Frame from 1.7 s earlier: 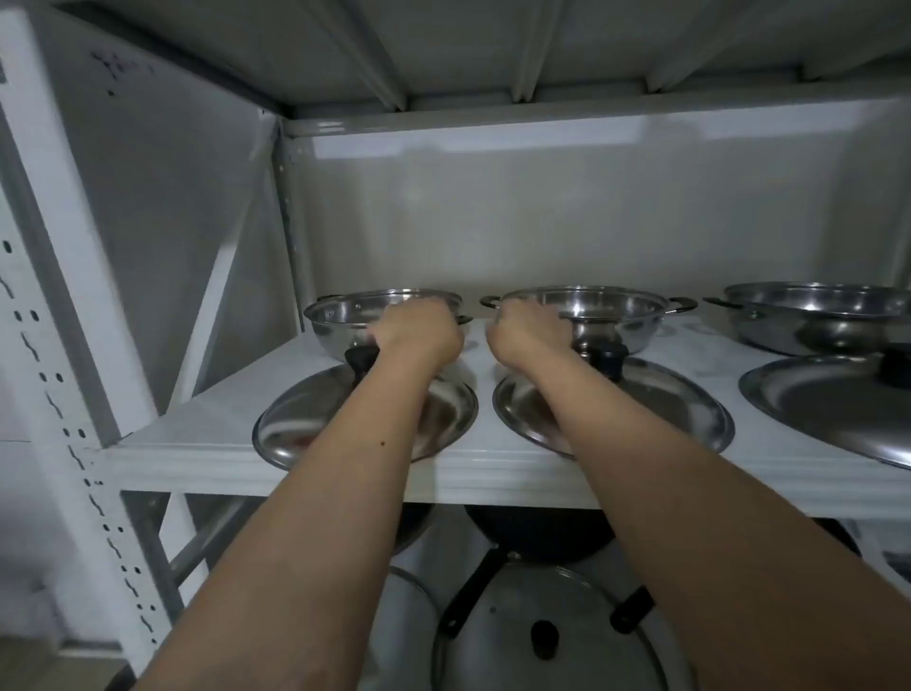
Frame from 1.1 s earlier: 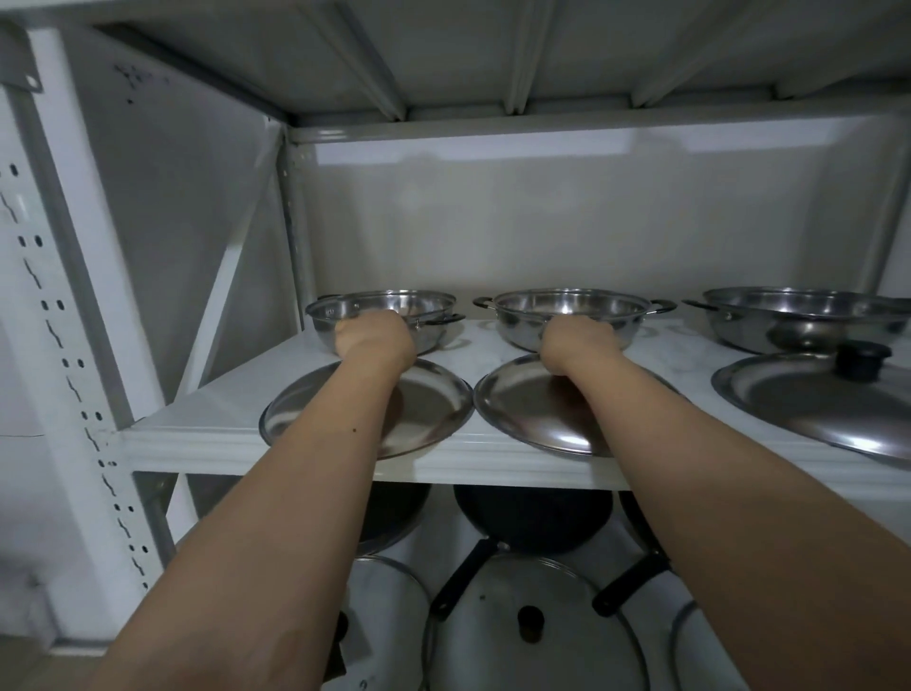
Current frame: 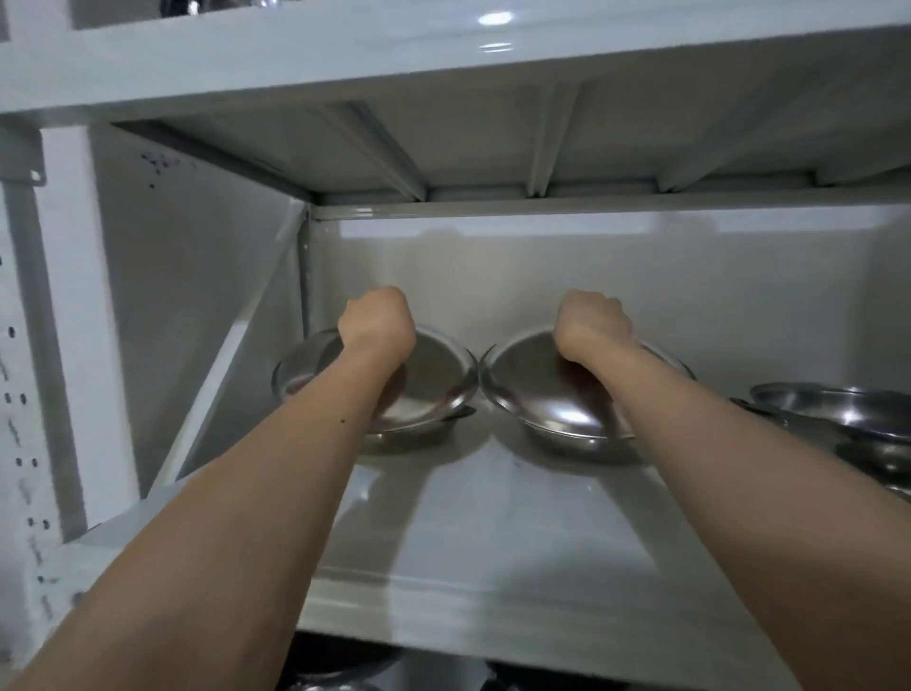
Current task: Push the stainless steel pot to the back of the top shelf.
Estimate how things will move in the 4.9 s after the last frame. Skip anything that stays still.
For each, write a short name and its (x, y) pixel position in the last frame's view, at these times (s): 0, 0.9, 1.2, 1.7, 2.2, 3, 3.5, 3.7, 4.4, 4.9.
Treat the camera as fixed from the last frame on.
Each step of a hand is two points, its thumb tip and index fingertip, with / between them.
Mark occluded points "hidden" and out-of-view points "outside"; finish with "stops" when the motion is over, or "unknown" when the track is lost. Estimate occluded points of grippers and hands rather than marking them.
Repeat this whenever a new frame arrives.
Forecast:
steel lid with black knob: (374, 375) (389, 382) (388, 383) (392, 383) (564, 385) stops
steel lid with black knob: outside outside outside outside outside outside outside outside outside (887, 409)
left hand: (381, 323)/(384, 317) (392, 345)/(395, 342) (392, 345)/(394, 341) (405, 349)/(400, 346) (711, 339)/(699, 339) (855, 423)/(828, 427) (840, 406)/(823, 411) (816, 405)/(838, 410) (740, 386)/(762, 399) (755, 395)/(773, 399)
right hand: (582, 323)/(576, 313) (586, 354)/(586, 350) (585, 358)/(591, 349) (588, 359)/(590, 352) (756, 342)/(751, 341) outside outside outside (871, 345)/(872, 341) (847, 364)/(846, 354)

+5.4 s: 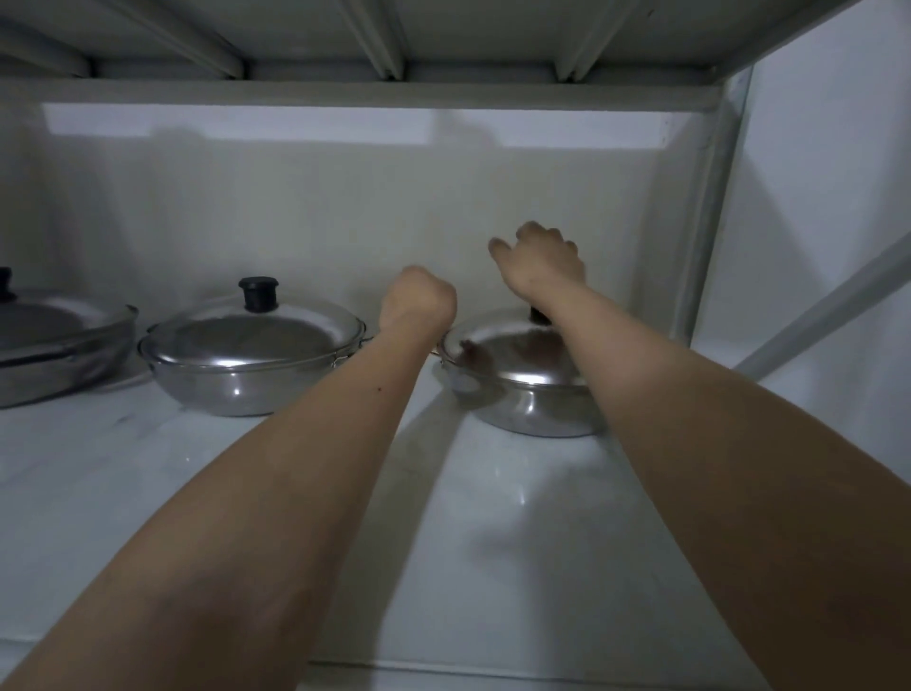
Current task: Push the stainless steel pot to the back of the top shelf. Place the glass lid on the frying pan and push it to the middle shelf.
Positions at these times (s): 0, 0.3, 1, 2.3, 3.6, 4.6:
left hand: (434, 292)/(440, 306) (382, 246)/(392, 255) outside outside outside outside
right hand: (496, 239)/(518, 244) (418, 238)/(400, 265) outside outside outside outside

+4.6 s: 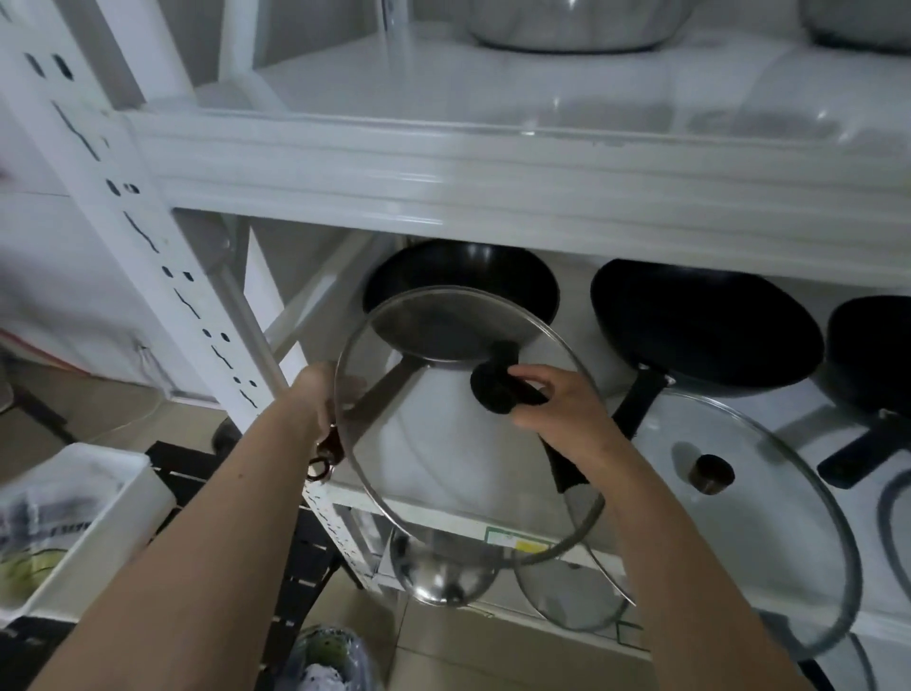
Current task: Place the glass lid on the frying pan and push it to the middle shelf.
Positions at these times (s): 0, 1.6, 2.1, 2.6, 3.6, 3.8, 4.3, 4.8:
glass lid with black stand handle: (474, 425) (461, 298) stops
glass lid with brown knob: (712, 510) (712, 510) (712, 510) (696, 555) (765, 650) (798, 598) (819, 425) (732, 342)
left hand: (340, 376)/(358, 378) (484, 348)/(474, 342) (651, 414)/(636, 388) (608, 407)/(622, 412) (588, 414)/(592, 426) (601, 378)/(611, 394) (616, 374)/(607, 394) (623, 366)/(608, 380)
right hand: (509, 411)/(502, 364) (529, 259)/(536, 257) (681, 438)/(688, 421) (687, 496)/(685, 480) (744, 529)/(734, 512) (776, 480)/(765, 470) (803, 353)/(814, 367) (724, 294)/(718, 295)

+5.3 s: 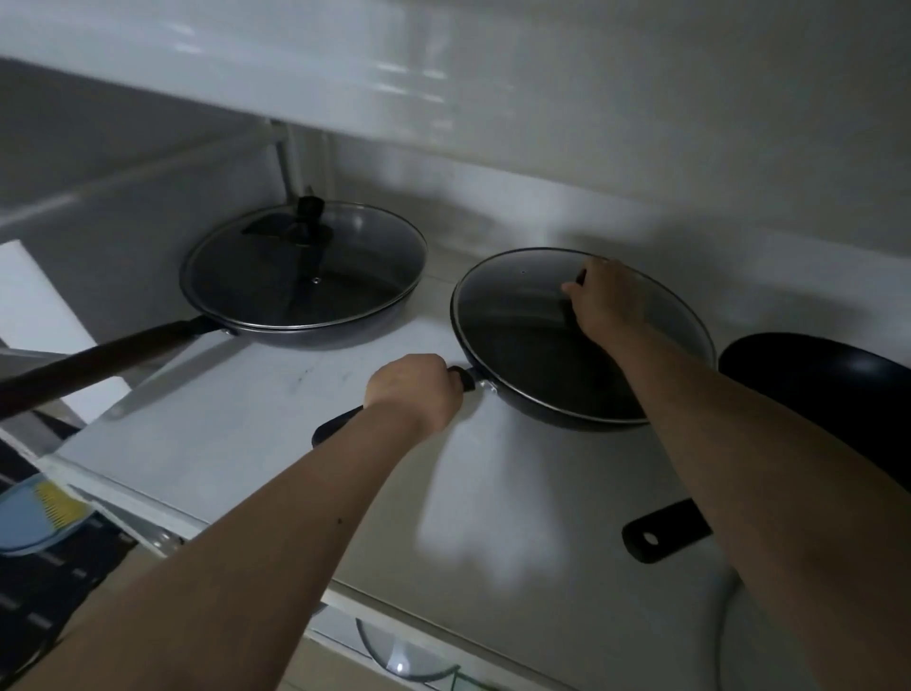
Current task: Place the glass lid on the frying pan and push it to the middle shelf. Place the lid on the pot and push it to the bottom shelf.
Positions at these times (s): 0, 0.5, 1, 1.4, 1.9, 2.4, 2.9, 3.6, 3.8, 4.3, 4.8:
glass lid with brown knob: (762, 641) (762, 641) (762, 641) outside outside outside (858, 459) (881, 457) (891, 457) stops
left hand: (447, 367)/(433, 386) (639, 392)/(606, 392) (754, 529)/(718, 504) (743, 523)/(711, 500) (759, 533)/(720, 512) (743, 511)/(714, 492) (744, 492)/(712, 458) (755, 469)/(721, 437) (741, 383)/(736, 416) (463, 296)/(488, 344) (234, 394)/(253, 446)
right hand: (568, 280)/(579, 284) (692, 298)/(706, 293) outside outside outside outside outside (893, 359)/(910, 339) (823, 314)/(799, 317) (512, 311)/(488, 328) (276, 399)/(242, 423)

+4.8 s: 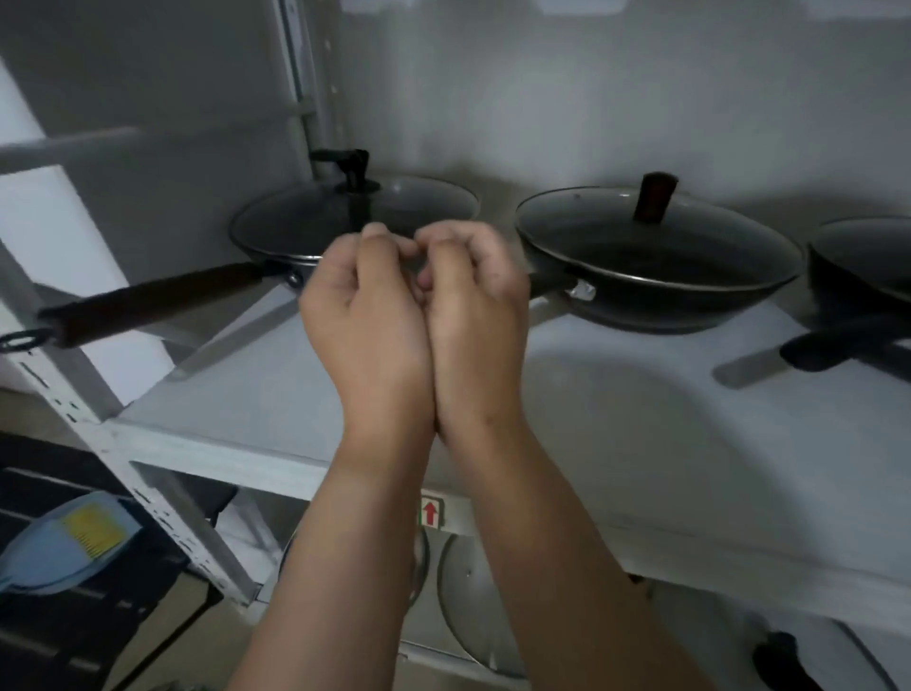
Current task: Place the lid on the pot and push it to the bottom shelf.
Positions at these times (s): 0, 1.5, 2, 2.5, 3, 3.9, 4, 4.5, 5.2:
steel lid with black knob: (356, 563) (351, 576) (345, 517) (378, 461) (390, 450) (389, 446) (389, 444) (419, 461) (419, 461)
glass lid with crown knob: (505, 606) (499, 619) (445, 556) (536, 474) (545, 456) (549, 447) (549, 446) (539, 438) (539, 438)
glass lid with black stand handle: (776, 658) (776, 658) (776, 658) (776, 658) (776, 658) (776, 658) (776, 658) (776, 658) outside
left hand: (380, 229)/(424, 263) (345, 534)/(342, 522) (330, 465)/(322, 456) (376, 422)/(369, 418) (392, 415)/(386, 410) (388, 416)/(385, 411) (389, 418)/(385, 411) (594, 463)/(591, 435) (680, 561)/(678, 544)
right hand: (428, 230)/(408, 238) (495, 560)/(495, 570) (436, 500)/(445, 481) (520, 418)/(523, 415) (535, 425)/(539, 421) (541, 427)/(540, 405) (541, 427)/(540, 404) (591, 456)/(605, 426) (771, 654)/(789, 618)

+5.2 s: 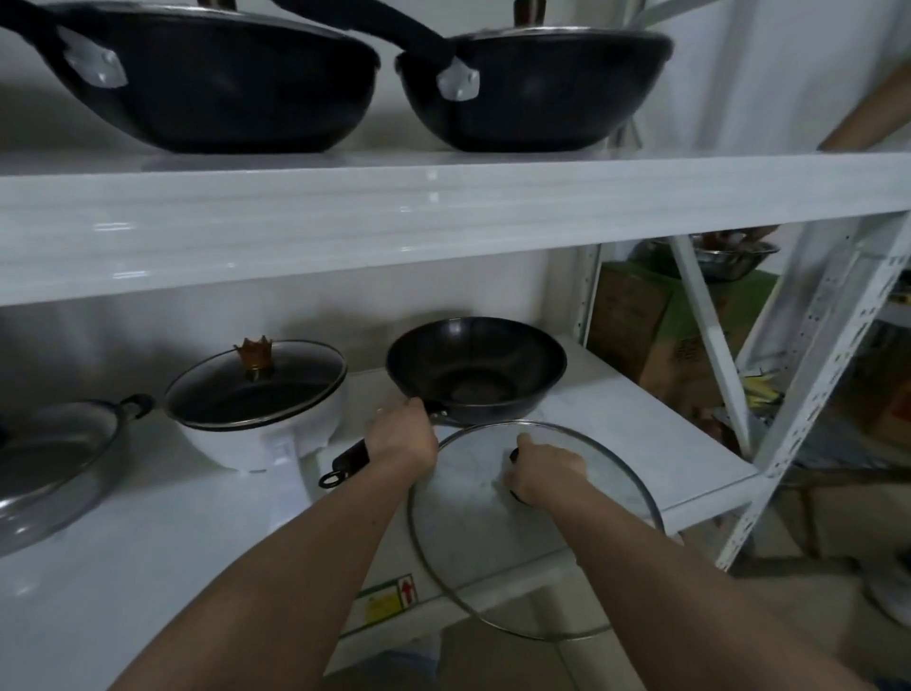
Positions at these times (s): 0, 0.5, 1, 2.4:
glass lid with black stand handle: (535, 524) (586, 528) (609, 433) (480, 360)
left hand: (415, 423)/(415, 412) (408, 442)/(409, 427) (414, 439)/(413, 436) (404, 431)/(400, 427)
right hand: (516, 467)/(525, 431) (569, 465)/(563, 430) (585, 366)/(584, 344) (483, 328)/(486, 328)

